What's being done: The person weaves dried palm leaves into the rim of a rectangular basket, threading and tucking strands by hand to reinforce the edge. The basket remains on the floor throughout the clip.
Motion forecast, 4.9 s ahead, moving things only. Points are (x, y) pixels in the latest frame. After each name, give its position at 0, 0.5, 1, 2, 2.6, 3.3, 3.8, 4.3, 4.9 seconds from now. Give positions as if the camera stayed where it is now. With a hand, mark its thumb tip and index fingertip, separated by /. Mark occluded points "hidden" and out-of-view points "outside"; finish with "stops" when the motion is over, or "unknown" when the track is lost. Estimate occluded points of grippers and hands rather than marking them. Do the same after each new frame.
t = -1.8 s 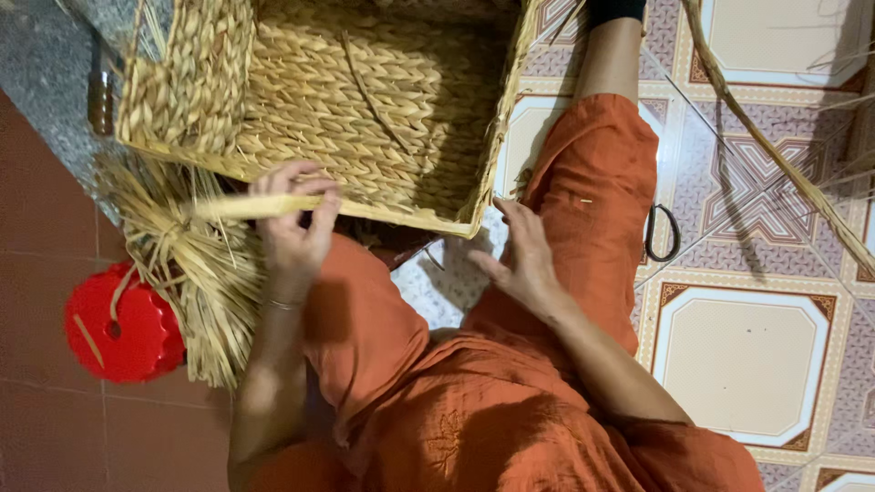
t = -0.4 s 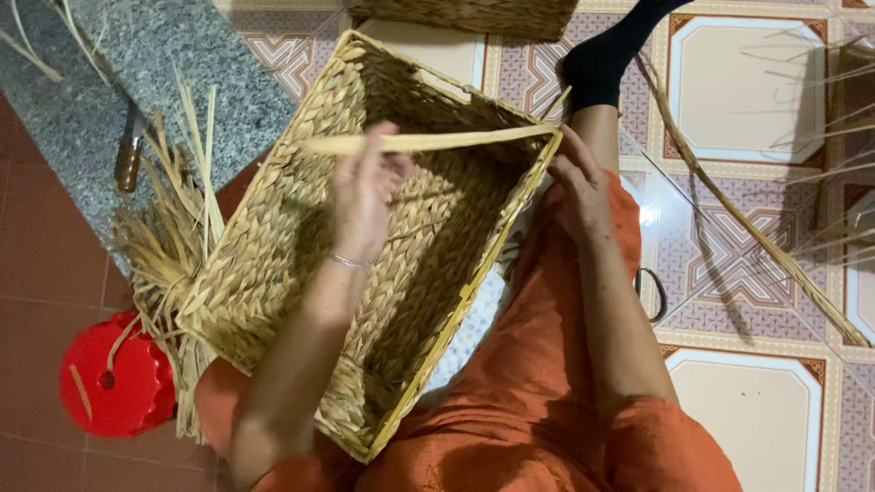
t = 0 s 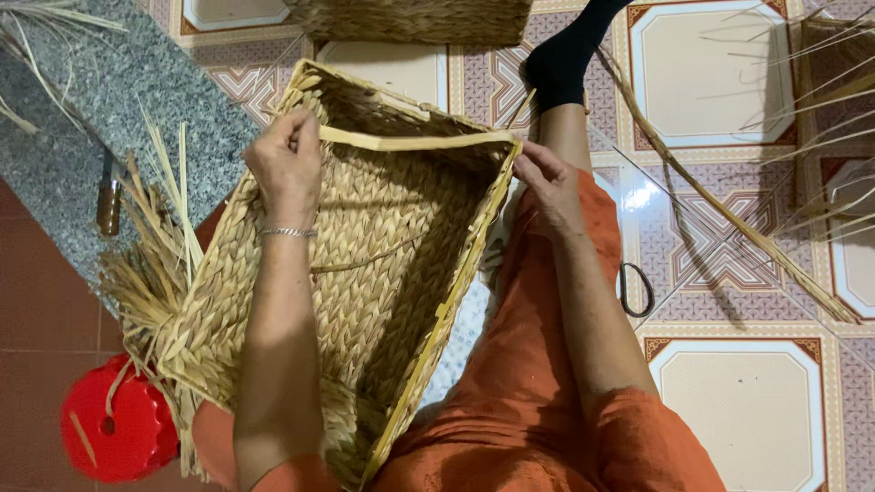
flat pale dried leaf strip: (403, 142) (418, 125) (449, 128) (446, 127) (577, 192) (550, 168) (568, 154) (410, 99) (415, 113)
left hand: (316, 120)/(294, 91) (400, 155)/(405, 145) (503, 163)/(496, 149) (505, 157)/(506, 156) (511, 169)/(507, 149) (517, 172)/(508, 170) (512, 171)/(511, 139) (414, 87)/(420, 96) (361, 102)/(362, 75)
right hand: (521, 159)/(515, 140) (517, 161)/(511, 148) (519, 162)/(528, 146) (520, 171)/(529, 160) (648, 218)/(653, 224) (542, 167)/(547, 173) (572, 140)/(576, 160) (531, 152)/(519, 137) (521, 159)/(518, 142)

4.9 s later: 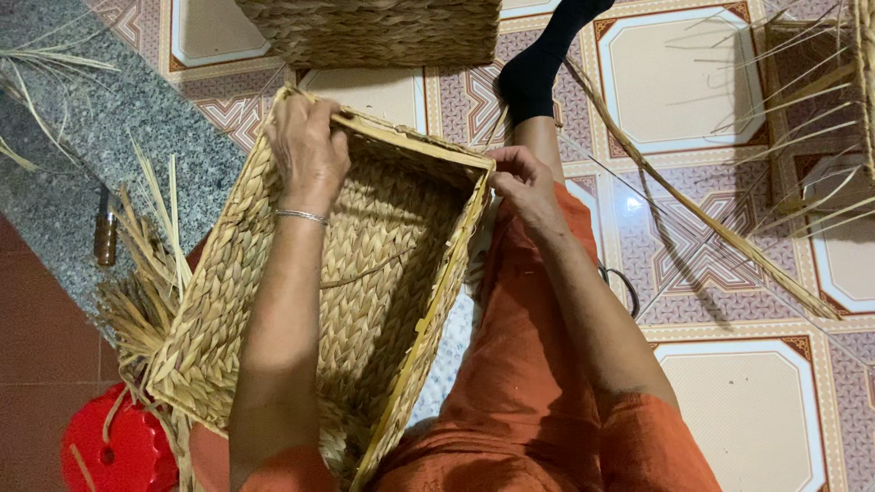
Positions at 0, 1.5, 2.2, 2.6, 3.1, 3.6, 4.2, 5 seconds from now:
flat pale dried leaf strip: (390, 137) (433, 157) (545, 223) (508, 194) (507, 212) (405, 167) (402, 161) (429, 172)
left hand: (337, 129)/(336, 104) (475, 174)/(476, 171) (489, 186)/(481, 175) (489, 192)/(481, 184) (483, 191)/(482, 159) (441, 162)/(450, 156) (368, 143)/(335, 112) (451, 176)/(452, 167)
right hand: (494, 174)/(489, 158) (493, 189)/(497, 179) (603, 262)/(612, 263) (513, 197)/(511, 197) (509, 222)/(518, 233) (508, 169)/(502, 147) (490, 179)/(491, 153) (486, 191)/(490, 162)

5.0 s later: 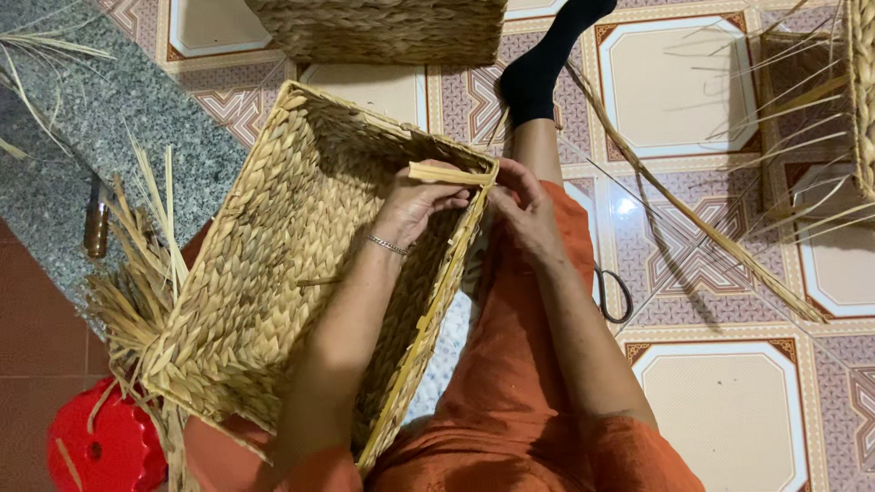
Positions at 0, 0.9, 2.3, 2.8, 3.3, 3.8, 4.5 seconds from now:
flat pale dried leaf strip: (435, 174) (455, 160) (505, 211) (509, 219) (546, 245) (414, 164) (425, 164)
left hand: (457, 178)/(458, 169) (482, 187)/(479, 172) (498, 198)/(486, 193) (490, 201)/(482, 209) (488, 208)/(484, 207) (463, 179)/(468, 192) (413, 166)/(405, 129)
right hand: (491, 194)/(496, 165) (487, 196)/(498, 187) (517, 214)/(513, 215) (518, 227)/(535, 242) (539, 211)/(533, 225) (497, 188)/(498, 154) (489, 206)/(500, 158)

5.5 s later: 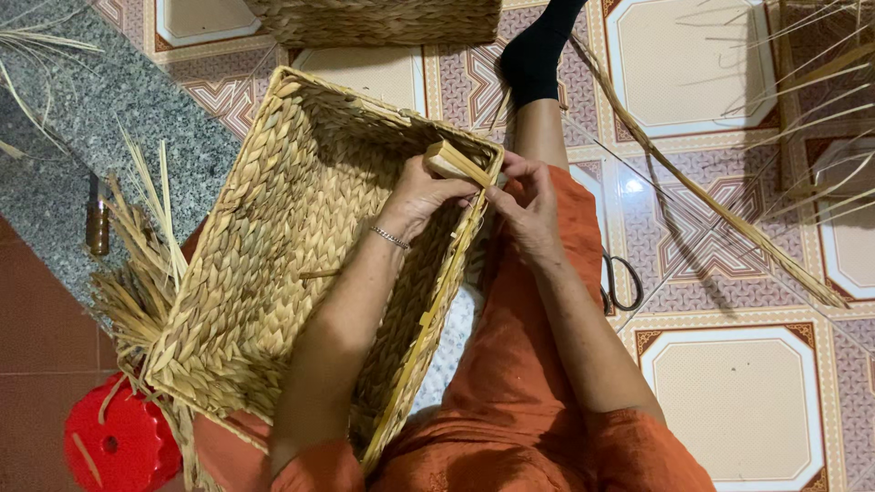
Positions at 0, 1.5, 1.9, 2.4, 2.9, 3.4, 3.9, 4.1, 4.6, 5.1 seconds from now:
flat pale dried leaf strip: (451, 161) (520, 245) (495, 208) (499, 218) (483, 230) (415, 170) (425, 177) (429, 165) (451, 175) (461, 177)
left hand: (473, 186)/(472, 167) (485, 197)/(484, 183) (486, 198)/(482, 185) (484, 198)/(479, 197) (478, 188)/(474, 205) (419, 159)/(393, 140) (390, 176)/(387, 167) (414, 163)/(420, 177) (475, 196)/(469, 181) (474, 198)/(483, 180)
right hand: (490, 191)/(506, 173) (555, 308)/(556, 306) (493, 214)/(492, 230) (500, 229)/(499, 243) (518, 197)/(503, 205) (484, 189)/(501, 144) (483, 202)/(510, 139) (483, 201)/(510, 138) (483, 202)/(511, 139) (491, 205)/(499, 195)

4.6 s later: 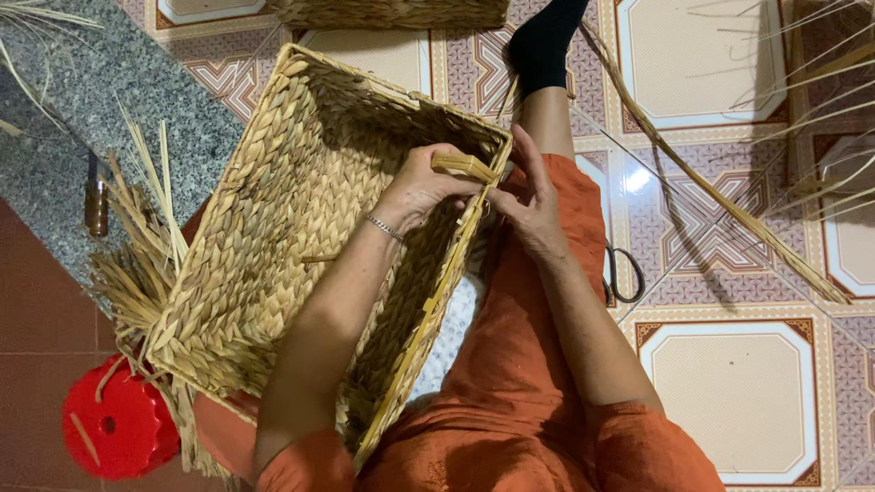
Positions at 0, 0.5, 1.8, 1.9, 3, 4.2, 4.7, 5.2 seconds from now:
flat pale dried leaf strip: (455, 164) (465, 166) (500, 211) (494, 207) (494, 230) (457, 173) (429, 171) (442, 171)
left hand: (479, 186)/(473, 170) (478, 187)/(487, 170) (486, 203)/(475, 205) (484, 213)/(475, 211) (495, 202)/(489, 191) (471, 194)/(472, 203) (420, 159)/(375, 122) (421, 168)/(417, 168)
right hand: (488, 192)/(517, 128) (495, 195)/(504, 185) (502, 221)/(498, 215) (496, 216)/(507, 228) (490, 240)/(498, 255) (531, 198)/(516, 198) (487, 196)/(515, 137) (477, 206)/(516, 135)

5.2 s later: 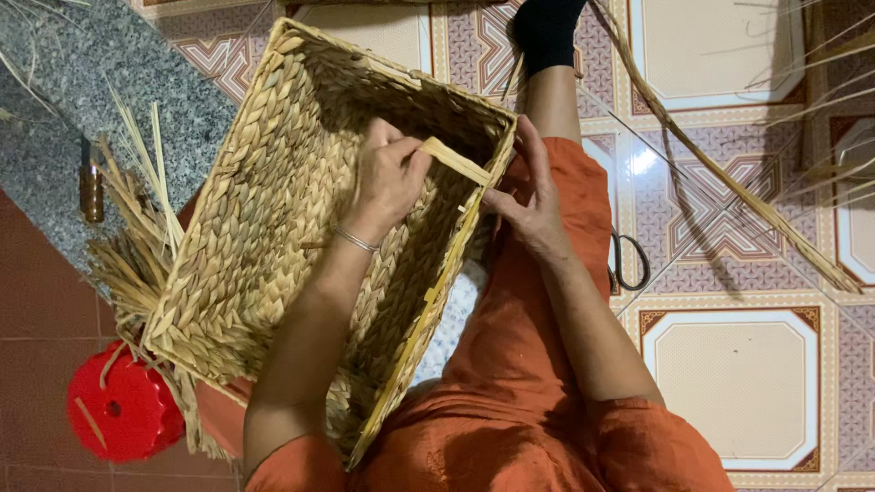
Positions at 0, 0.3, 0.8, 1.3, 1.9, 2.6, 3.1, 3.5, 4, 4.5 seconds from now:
flat pale dried leaf strip: (444, 154) (453, 159) (453, 175) (465, 167) (458, 167) (491, 181) (495, 237) (484, 205) (495, 215) (491, 208)
left hand: (422, 151)/(418, 151) (446, 160)/(455, 158) (471, 199)/(473, 177) (477, 191)/(477, 174) (471, 189)/(473, 175) (483, 191)/(482, 173) (485, 204)/(480, 184) (480, 205)/(472, 185) (482, 205)/(474, 196) (483, 193)/(476, 199)
right hand: (481, 192)/(522, 116) (485, 195)/(523, 121) (484, 195)/(524, 122) (482, 196)/(522, 126) (480, 193)/(503, 180) (505, 206)/(507, 206) (522, 279)/(522, 263) (490, 213)/(486, 222) (502, 234)/(506, 244) (513, 207)/(496, 212)

